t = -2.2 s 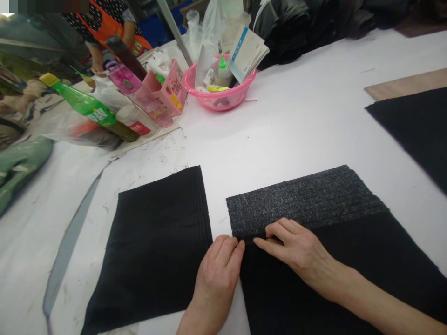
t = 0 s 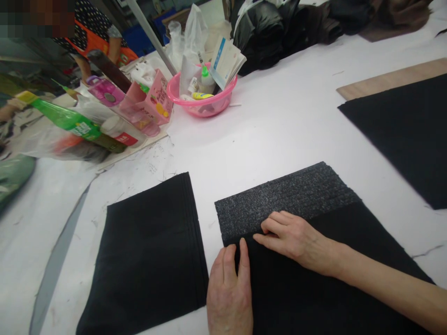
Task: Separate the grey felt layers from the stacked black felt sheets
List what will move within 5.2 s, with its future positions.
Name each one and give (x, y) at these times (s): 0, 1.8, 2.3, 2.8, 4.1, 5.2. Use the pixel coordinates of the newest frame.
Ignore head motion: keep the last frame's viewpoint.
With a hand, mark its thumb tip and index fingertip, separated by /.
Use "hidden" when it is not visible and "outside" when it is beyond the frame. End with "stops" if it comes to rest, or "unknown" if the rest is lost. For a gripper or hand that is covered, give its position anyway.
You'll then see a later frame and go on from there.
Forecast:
black fabric sheet: (321, 284) (357, 221) (340, 249) (324, 275) (339, 277) (346, 274)
right hand: (266, 239)/(255, 238) (288, 205)/(283, 207) (288, 170)/(282, 163) (289, 227)/(280, 231) (310, 218)/(298, 221) (326, 210)/(314, 215)

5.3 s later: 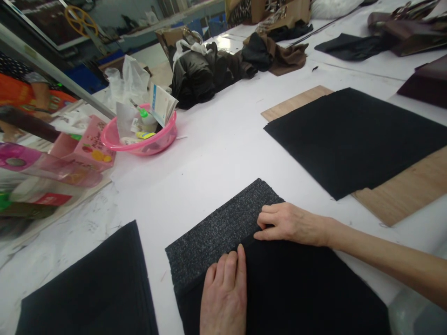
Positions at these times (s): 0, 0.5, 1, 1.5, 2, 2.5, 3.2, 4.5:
black fabric sheet: (286, 293) (285, 294) (286, 289) (284, 283) (284, 276) (286, 275) (291, 272) (294, 273)
left hand: (227, 279)/(241, 249) (232, 276)/(248, 245) (239, 266)/(255, 238) (246, 262)/(259, 234) (255, 256)/(266, 228) (262, 249)/(273, 221) (267, 240)/(279, 216) (277, 234)/(283, 211)
right hand: (265, 231)/(257, 238) (264, 236)/(260, 238) (275, 225)/(267, 229) (276, 227)/(268, 228) (285, 217)/(276, 220) (288, 215)/(279, 217) (292, 212)/(283, 214) (297, 210)/(290, 212)

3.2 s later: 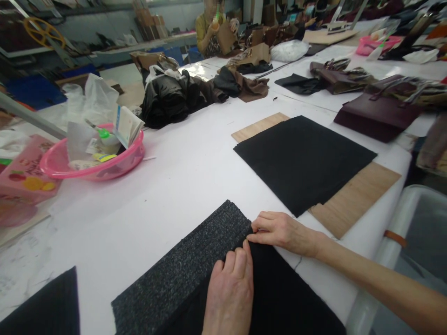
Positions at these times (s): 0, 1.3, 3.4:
black fabric sheet: (257, 309) (260, 310) outside
left hand: (236, 272)/(247, 242) (246, 263)/(251, 236) outside
right hand: (257, 237)/(251, 240) (262, 235)/(257, 237) (251, 252)/(250, 255)

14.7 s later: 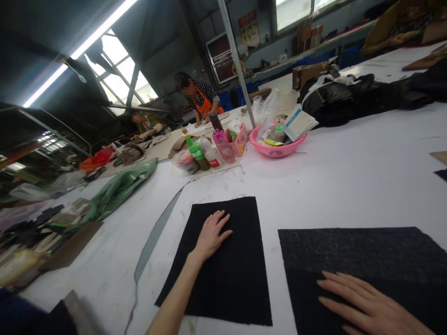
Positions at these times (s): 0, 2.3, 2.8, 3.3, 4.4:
black fabric sheet: (370, 310) hidden hidden (377, 317) outside

